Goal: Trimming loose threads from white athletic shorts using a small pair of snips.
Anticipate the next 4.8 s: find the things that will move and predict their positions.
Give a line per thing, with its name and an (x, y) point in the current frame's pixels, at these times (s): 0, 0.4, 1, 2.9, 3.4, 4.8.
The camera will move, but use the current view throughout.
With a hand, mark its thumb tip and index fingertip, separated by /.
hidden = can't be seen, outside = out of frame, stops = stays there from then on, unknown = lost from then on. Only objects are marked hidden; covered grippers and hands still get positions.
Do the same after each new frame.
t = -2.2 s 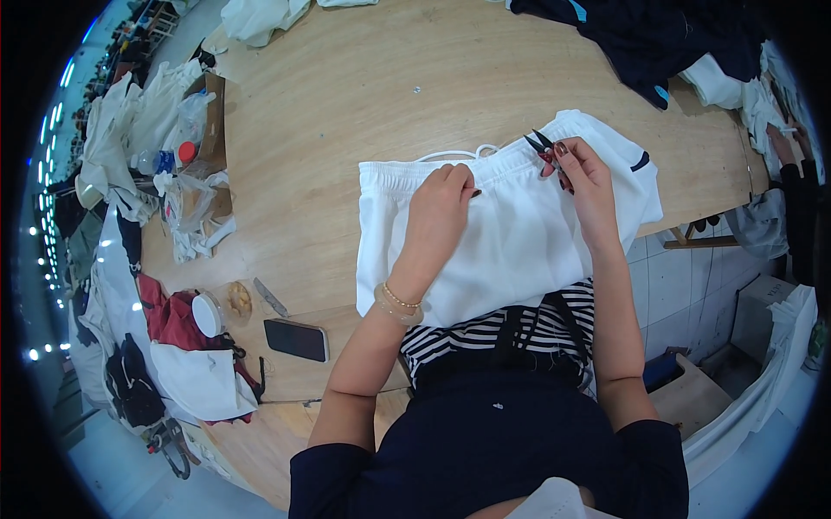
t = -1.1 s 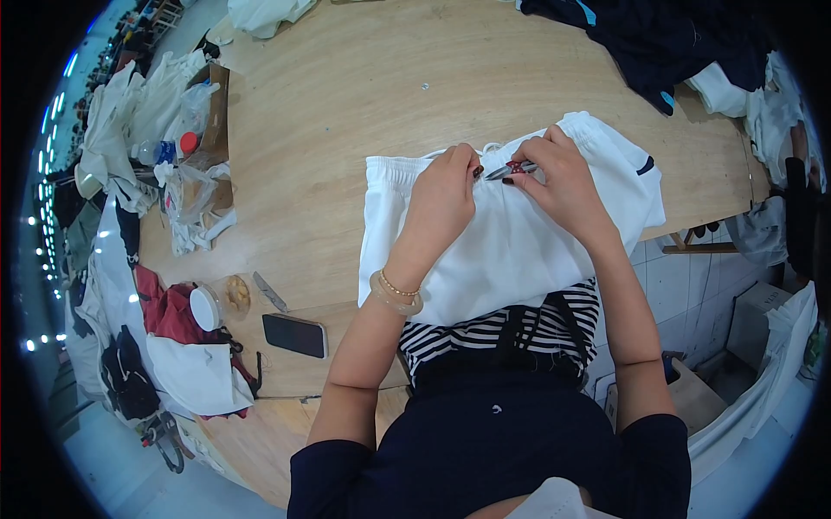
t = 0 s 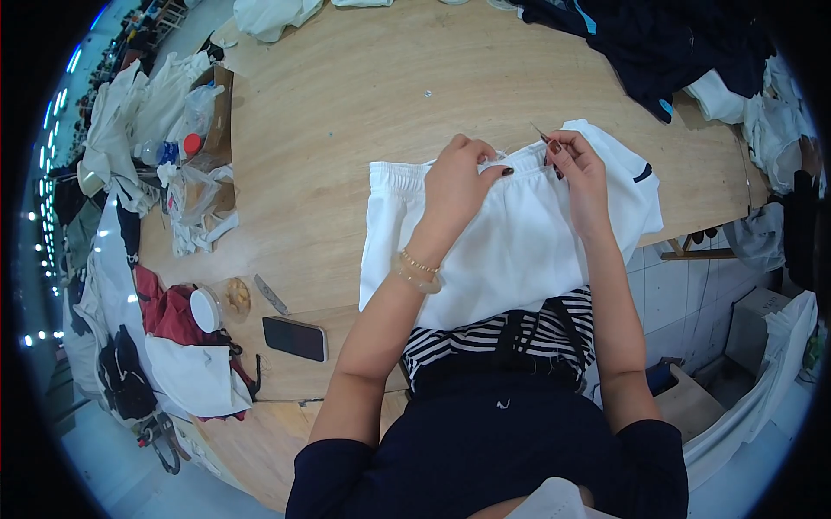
red-handled thread snips: (549, 143) (548, 147) (547, 149) (541, 183) (539, 182) (528, 157)
left hand: (480, 153)/(476, 147) (433, 121)/(439, 131) (469, 155)/(460, 148) (493, 192)/(488, 162) (494, 193)/(488, 164) (488, 179)/(479, 160)
right hand: (548, 148)/(545, 140) (548, 151)/(543, 144) (549, 152)/(543, 144) (541, 176)/(554, 184) (542, 179)/(554, 182) (512, 167)/(517, 169)

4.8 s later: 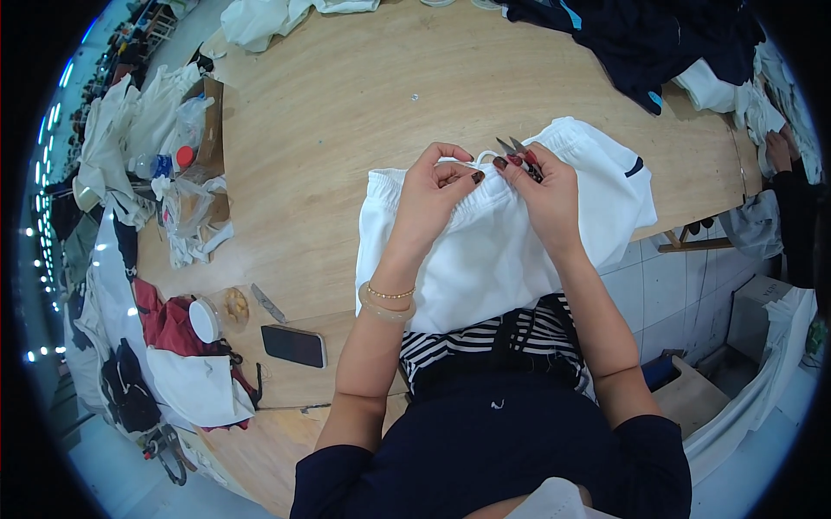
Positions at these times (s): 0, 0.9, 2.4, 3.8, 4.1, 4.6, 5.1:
red-handled thread snips: (518, 156) (547, 103) (505, 161) (553, 123) (534, 171) stops
left hand: (479, 179)/(469, 161) (478, 169)/(478, 164) (466, 157)/(470, 156) (481, 175)/(478, 147) (478, 179)/(482, 140) stops
right hand: (502, 167)/(508, 168) (517, 117)/(518, 116) (513, 172)/(512, 154) (548, 128)/(555, 134) (529, 177)/(543, 179) stops

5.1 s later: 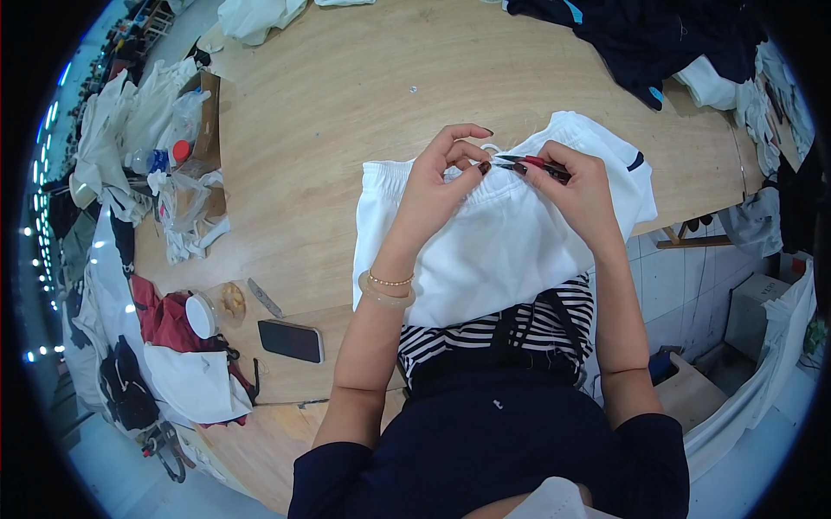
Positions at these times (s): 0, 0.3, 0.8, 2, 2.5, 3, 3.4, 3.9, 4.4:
red-handled thread snips: (531, 162) (529, 159) (538, 123) (505, 112) (496, 110) (498, 105) (552, 118) (519, 143) (524, 134)
left hand: (479, 172)/(486, 136) (485, 169)/(483, 142) (478, 168)/(479, 150) (491, 167)/(479, 157) (494, 155)/(479, 151) (488, 156)/(481, 152) (471, 145)/(471, 144) (471, 139)/(470, 139) (452, 126)/(450, 119)
right hand: (525, 170)/(540, 172) (523, 164)/(534, 173) (541, 127)/(544, 144) (493, 130)/(488, 123) (487, 126)/(487, 121) (489, 123)/(494, 117) (550, 125)/(553, 112) (521, 157)/(525, 140) (522, 148)/(528, 132)

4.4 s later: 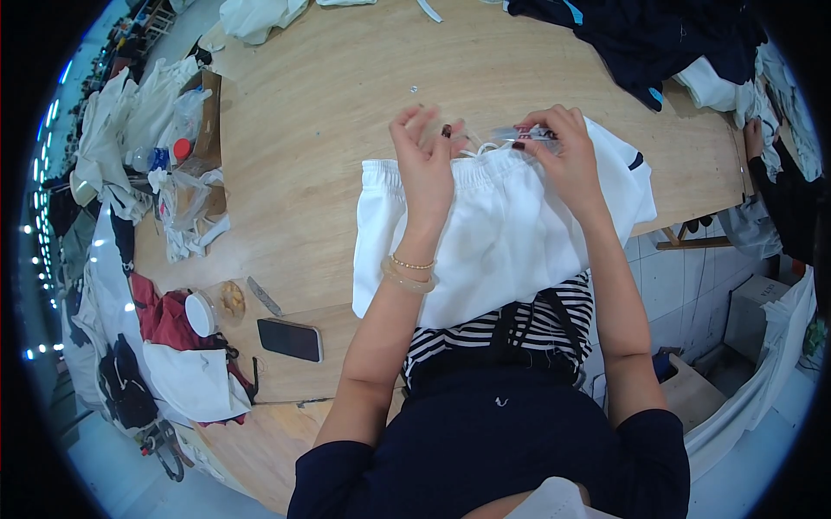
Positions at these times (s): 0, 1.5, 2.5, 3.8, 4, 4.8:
red-handled thread snips: (523, 134) (561, 183) (558, 185) (552, 176) (579, 163) (562, 165)
right hand: (521, 148)/(527, 132) (546, 201)/(566, 172) (554, 203)/(567, 170) (552, 195)/(563, 163) (555, 187)/(563, 154) (554, 183)/(566, 154)

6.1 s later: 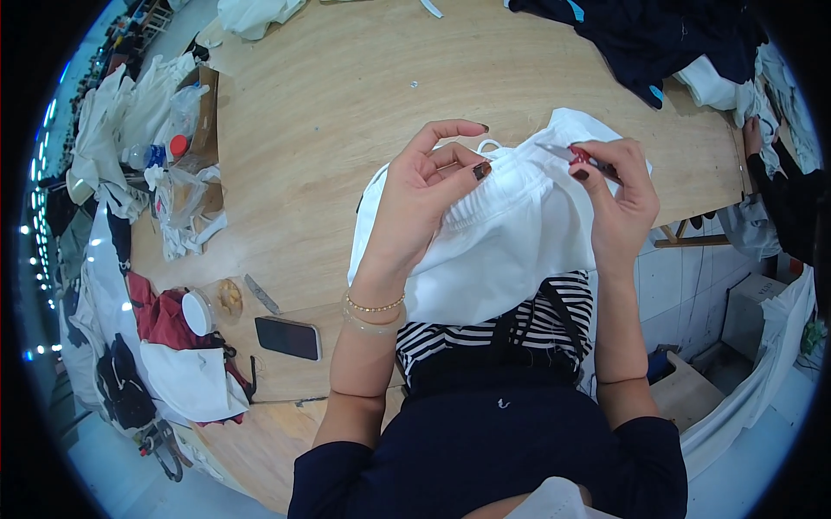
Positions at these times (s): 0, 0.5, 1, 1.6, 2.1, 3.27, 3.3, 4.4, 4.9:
red-handled thread snips: (576, 158) (545, 176) (544, 176) (567, 144) (565, 159) (550, 167) (548, 167) (538, 67) (547, 207)
left hand: (486, 176)/(482, 131) (487, 177)/(481, 139) (490, 176)/(488, 140) (478, 186)/(484, 156) (500, 219)/(497, 168) (494, 197)/(494, 170) (495, 197)/(494, 170) (436, 174)/(443, 149) (411, 228)/(427, 186)
right hand: (564, 169)/(577, 148) (537, 198)/(554, 163) (534, 198)/(551, 165) (522, 165)/(516, 146) (539, 169)/(527, 162) (549, 183)/(541, 155) (549, 184)/(540, 155) (532, 84)/(526, 87) (540, 217)/(540, 193)

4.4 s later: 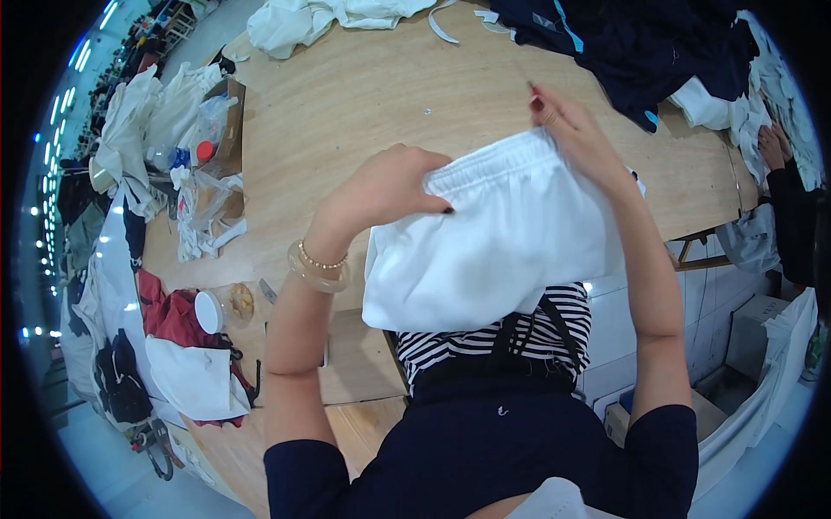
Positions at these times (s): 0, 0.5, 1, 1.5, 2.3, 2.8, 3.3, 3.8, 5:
red-handled thread snips: (536, 97) (546, 226) (537, 214) (569, 215) (560, 159) (561, 157) (557, 157) (555, 157) (529, 157)
left hand: (444, 192)/(451, 170) (420, 244)/(437, 205) (397, 197)/(416, 167) (412, 231)/(426, 190) (459, 187)/(457, 184) (485, 191)/(479, 175) (399, 154)/(413, 160) (421, 202)/(415, 198) (466, 175)/(466, 174)
right hand: (531, 113)/(526, 115) (539, 236)/(539, 213) (555, 209)/(551, 201) (562, 209)/(561, 213) (536, 159)/(530, 171) (538, 155)/(530, 169) (535, 159)/(530, 167) (533, 159)/(529, 170) (530, 158)/(536, 157)

